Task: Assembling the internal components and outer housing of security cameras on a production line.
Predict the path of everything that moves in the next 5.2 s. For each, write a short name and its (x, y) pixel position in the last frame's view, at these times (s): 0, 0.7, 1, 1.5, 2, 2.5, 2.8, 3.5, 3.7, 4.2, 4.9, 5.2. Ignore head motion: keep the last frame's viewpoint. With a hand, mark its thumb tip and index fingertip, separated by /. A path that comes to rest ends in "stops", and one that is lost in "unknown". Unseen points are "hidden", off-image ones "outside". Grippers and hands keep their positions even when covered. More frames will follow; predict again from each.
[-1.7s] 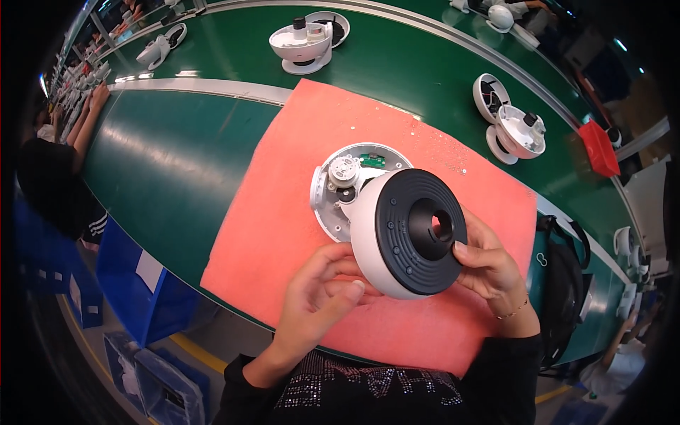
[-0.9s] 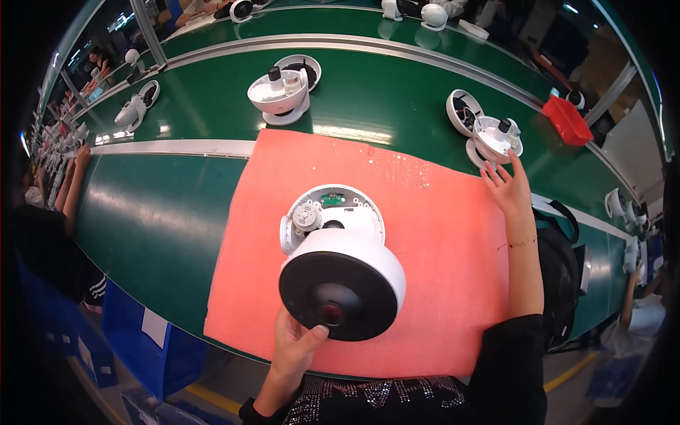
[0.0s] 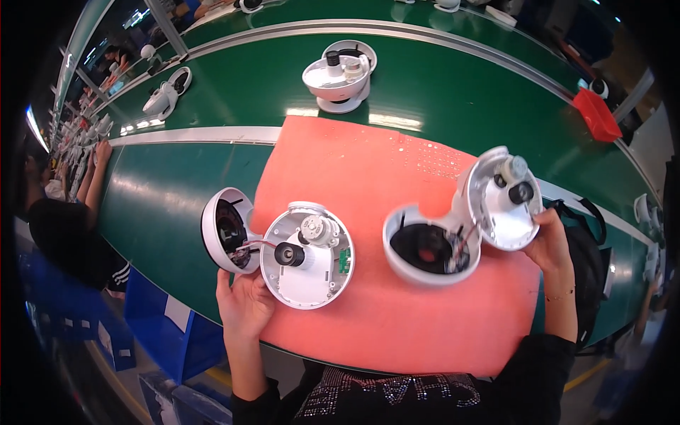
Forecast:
white dome security camera with black face: (478, 216) (467, 243) (487, 261) (539, 243) (515, 280) (487, 280) (488, 279) (488, 286) (486, 287) (496, 285) (519, 213) (484, 180)
left hand: (222, 264)/(256, 251) (239, 290)/(256, 279) (321, 353)/(331, 358) (463, 247)/(453, 201) (414, 318)/(413, 283) (441, 321)/(405, 304) (443, 311)/(403, 305) (444, 309)/(406, 303) (440, 309)/(406, 301) (457, 305)/(444, 262) (405, 195)/(425, 170) (358, 179)/(380, 136)
right hand: (536, 216)/(512, 199) (435, 314)/(417, 278) (433, 336)/(403, 308) (552, 274)/(564, 231) (514, 341)/(520, 287) (496, 289)/(512, 274) (498, 271)/(517, 269) (478, 341)/(463, 308) (485, 339)/(464, 309) (493, 292)/(485, 247) (478, 253)/(512, 156) (440, 241)/(499, 146)

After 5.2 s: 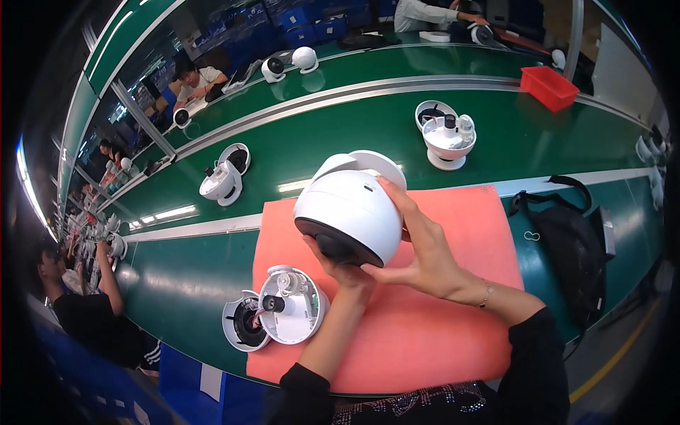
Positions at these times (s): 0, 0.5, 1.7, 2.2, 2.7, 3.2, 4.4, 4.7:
white dome security camera with black face: (350, 212) (366, 163) (362, 159) stops
white dome security camera with black face: (447, 137) (447, 137) (455, 153) (329, 317) (331, 338) (318, 311) (349, 305) (363, 307)
left hand: (302, 238)/(320, 203) (323, 340)/(338, 323) (290, 284)/(344, 276) (261, 327)/(304, 311) (278, 386)/(316, 360) (343, 374)/(342, 329) (346, 333)/(324, 334) (349, 332)/(324, 332)
right hand: (371, 268)/(384, 179) (373, 186)/(393, 143) (525, 176)/(505, 166) (420, 293)/(402, 261) outside/(309, 402) (444, 351)/(424, 317) (380, 261)/(411, 268) (378, 280)/(392, 263)

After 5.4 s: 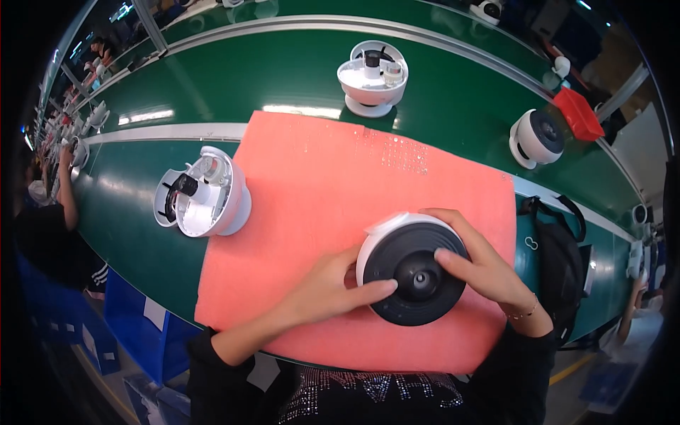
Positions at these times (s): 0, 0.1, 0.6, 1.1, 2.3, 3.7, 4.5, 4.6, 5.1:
white dome security camera with black face: (412, 269) (409, 255) (327, 150) (306, 87) (515, 119) stops
white dome security camera with black face: (372, 80) (372, 80) (372, 80) (372, 80) (489, 75) (436, 255) (427, 250) (427, 249) (424, 245)
left hand: (396, 288)/(387, 250) (398, 300)/(381, 222) (285, 208)/(287, 139) (255, 91)/(290, 81) (331, 118)/(382, 122) (382, 280)/(389, 245) (395, 301)/(393, 257) (383, 279)/(372, 241) (387, 261)/(353, 258)
right hand: (434, 259)/(426, 216) (429, 275)/(430, 210) (364, 248)/(385, 99) (314, 116)/(348, 71) (520, 106)/(499, 101) (487, 306)/(499, 250) (468, 271)/(461, 217) (463, 268)/(457, 221) (453, 213)/(468, 226)

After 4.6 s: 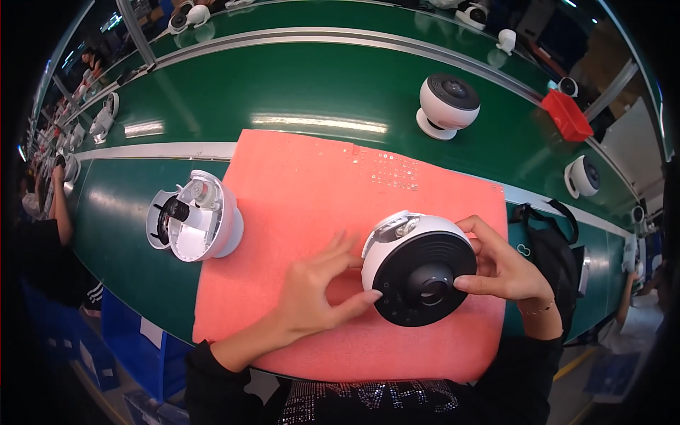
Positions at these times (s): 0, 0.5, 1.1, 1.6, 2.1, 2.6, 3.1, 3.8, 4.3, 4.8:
white dome security camera with black face: (198, 217) (198, 217) (198, 217) (198, 217) (198, 217) (198, 217) (198, 217) (195, 216) (295, 216) (330, 215)
white dome security camera with black face: (419, 269) (417, 264) (416, 263) (418, 260) (411, 222) (325, 63) (352, 74) (447, 110) stops
left hand: (377, 300)/(364, 263) (380, 282)/(345, 279) (384, 278)/(344, 284) (387, 278)/(355, 268) (394, 268)/(373, 179) (254, 119)/(297, 76) (269, 108)/(307, 77) (163, 247)/(195, 224) (321, 251)/(297, 222) (304, 315)/(313, 296)
right hand: (456, 285)/(449, 238) (444, 231)/(461, 242) (441, 234)/(454, 209) (441, 257)/(444, 212) (421, 233)/(426, 173) (323, 164)/(395, 54) (337, 140)/(390, 68) (437, 100)/(463, 127) (322, 196)/(320, 110) (255, 259)/(231, 238)

